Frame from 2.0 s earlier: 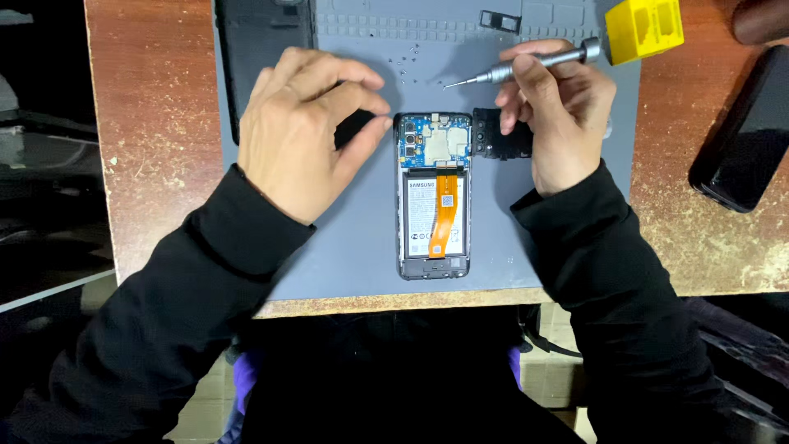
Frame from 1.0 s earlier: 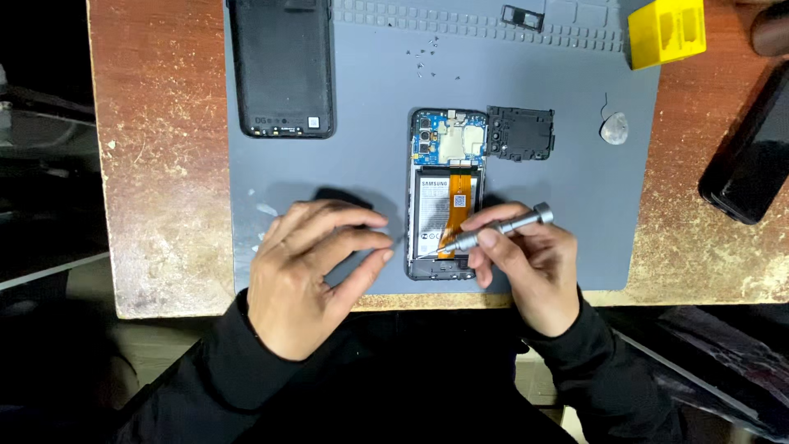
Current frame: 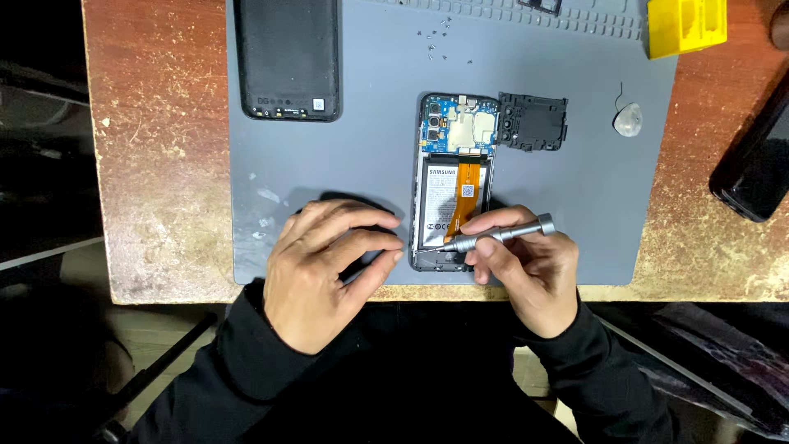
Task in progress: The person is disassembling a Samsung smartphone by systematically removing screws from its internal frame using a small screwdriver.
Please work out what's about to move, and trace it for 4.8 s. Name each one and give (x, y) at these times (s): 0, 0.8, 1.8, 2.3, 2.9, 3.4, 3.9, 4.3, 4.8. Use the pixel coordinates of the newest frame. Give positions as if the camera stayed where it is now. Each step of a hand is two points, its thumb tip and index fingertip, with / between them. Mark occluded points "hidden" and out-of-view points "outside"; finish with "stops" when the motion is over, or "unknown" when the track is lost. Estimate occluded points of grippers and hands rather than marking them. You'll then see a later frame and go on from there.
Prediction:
silver precision screwdriver: (491, 237) (490, 237) (477, 264) (483, 257) (467, 248) (470, 250) (468, 249) (480, 257) (470, 246)
right hand: (482, 241)/(468, 231) (479, 240)/(468, 231) (444, 263)/(457, 246) (424, 262)/(444, 245) (440, 262)/(435, 238) (416, 262)/(428, 247) (415, 250)/(426, 246) (406, 264)/(439, 251) (430, 263)/(429, 235)

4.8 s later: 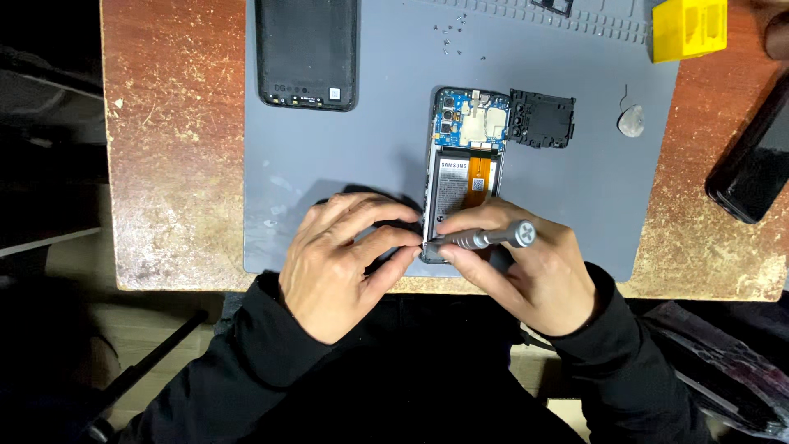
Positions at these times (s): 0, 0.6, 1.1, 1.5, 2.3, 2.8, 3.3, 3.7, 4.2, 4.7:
silver precision screwdriver: (486, 237) (488, 246) (491, 248) (485, 248) (488, 259) (484, 251) (484, 247) (487, 253) stops
right hand: (445, 253)/(445, 226) (424, 249)/(440, 237) (441, 238)/(454, 234) (455, 258)/(454, 236) (427, 265)/(438, 251) (429, 246)/(440, 239) (436, 242)/(444, 239) (434, 249)/(461, 242) (435, 254)/(464, 248) (435, 258)/(455, 238)

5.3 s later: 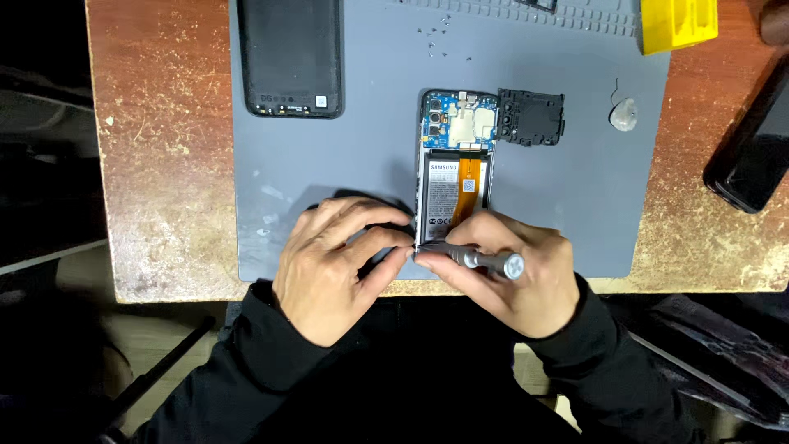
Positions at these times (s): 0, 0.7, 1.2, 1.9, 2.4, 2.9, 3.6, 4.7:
silver precision screwdriver: (477, 259) (572, 94) (536, 92) (562, 160) (524, 261) (501, 263) (495, 254) (490, 257)
right hand: (423, 260)/(458, 251) (550, 87)/(542, 82) (524, 84)/(520, 74) (546, 156)/(544, 143) (507, 252)/(504, 253) (482, 255)/(485, 257) (477, 246)/(477, 244) (466, 249)/(474, 247)

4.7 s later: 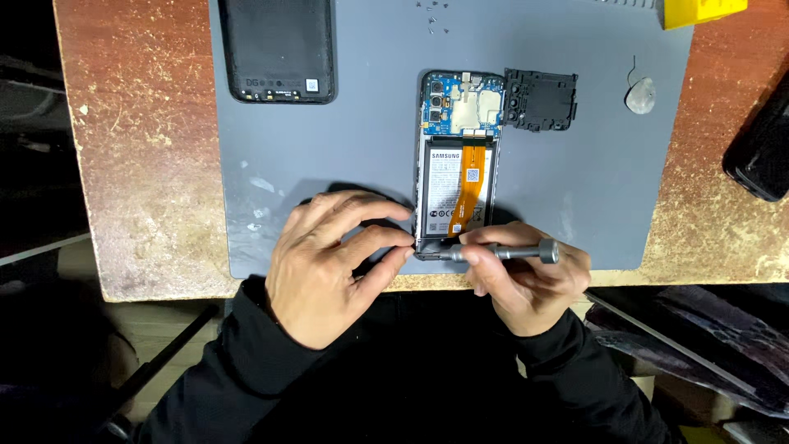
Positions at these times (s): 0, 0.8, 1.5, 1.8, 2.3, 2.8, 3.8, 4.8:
left hand: (407, 242)/(405, 242) (408, 246)/(408, 247) (413, 249)/(413, 252) (413, 248)/(413, 251) (413, 252)/(408, 254) (415, 251)/(407, 259) (418, 252)/(413, 254) (417, 248)/(412, 253)
right hand: (468, 244)/(476, 242) (477, 235)/(474, 237) (480, 232)/(475, 230) (480, 233)/(475, 231) (482, 236)/(478, 237) stops

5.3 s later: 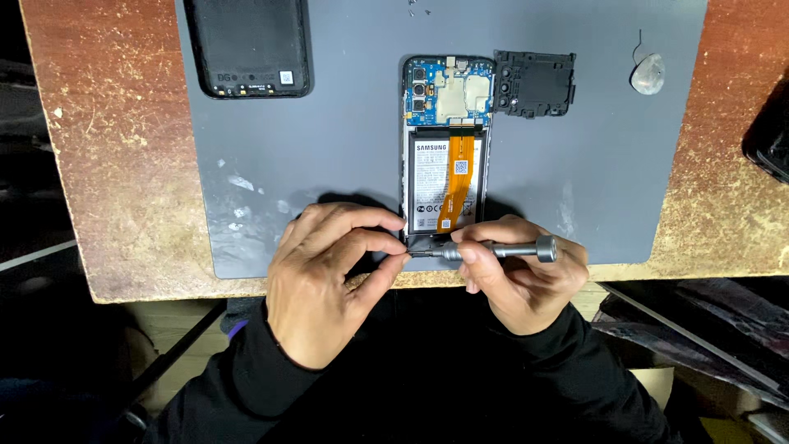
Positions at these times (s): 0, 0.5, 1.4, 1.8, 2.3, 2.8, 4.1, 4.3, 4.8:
silver precision screwdriver: (487, 250) (488, 251) (484, 264) (474, 273) (467, 277) (462, 274) (451, 299) (439, 314) (442, 320)
left hand: (402, 247)/(396, 251) (401, 249)/(395, 252) (398, 251)/(392, 251) (396, 251)/(390, 253) (395, 251)/(389, 251) (398, 258)/(390, 251) (406, 269)/(400, 259) (400, 261)/(398, 262) (399, 265)/(402, 261)
right hand: (465, 240)/(466, 237) (466, 241)/(465, 236) (449, 255)/(468, 244) (422, 264)/(450, 252) (421, 276)/(435, 251) (401, 260)/(421, 254) (400, 293)/(427, 271) (402, 308)/(397, 269) (407, 322)/(394, 281)

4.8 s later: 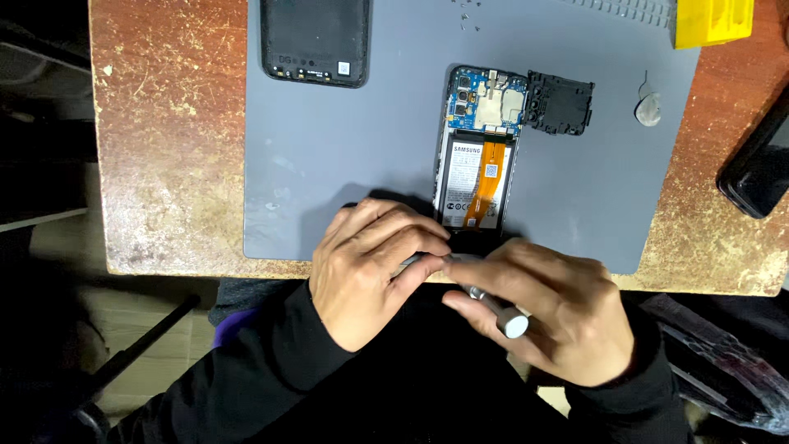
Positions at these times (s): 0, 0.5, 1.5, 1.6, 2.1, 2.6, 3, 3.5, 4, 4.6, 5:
silver precision screwdriver: (487, 302) (496, 297) (490, 293) (488, 294) (491, 287) (486, 289) (495, 278) (484, 286) (651, 143) (583, 31) (579, 29)
left hand: (442, 251)/(440, 250) (448, 254)/(446, 247) (452, 259)/(446, 250) (446, 256)/(449, 251) (452, 265)/(442, 246) (443, 254)/(450, 246) (447, 255)/(448, 245) (441, 252)/(446, 249) (457, 253)/(447, 233) stops
right hand: (449, 305)/(444, 264) (460, 296)/(459, 268) (437, 289)/(470, 265) (435, 306)/(455, 260) (438, 280)/(471, 260) (435, 297)/(457, 255) (441, 299)/(466, 248) (431, 283)/(451, 255) (588, 128)/(589, 127) (548, 26)/(547, 27) (546, 26)/(541, 22)

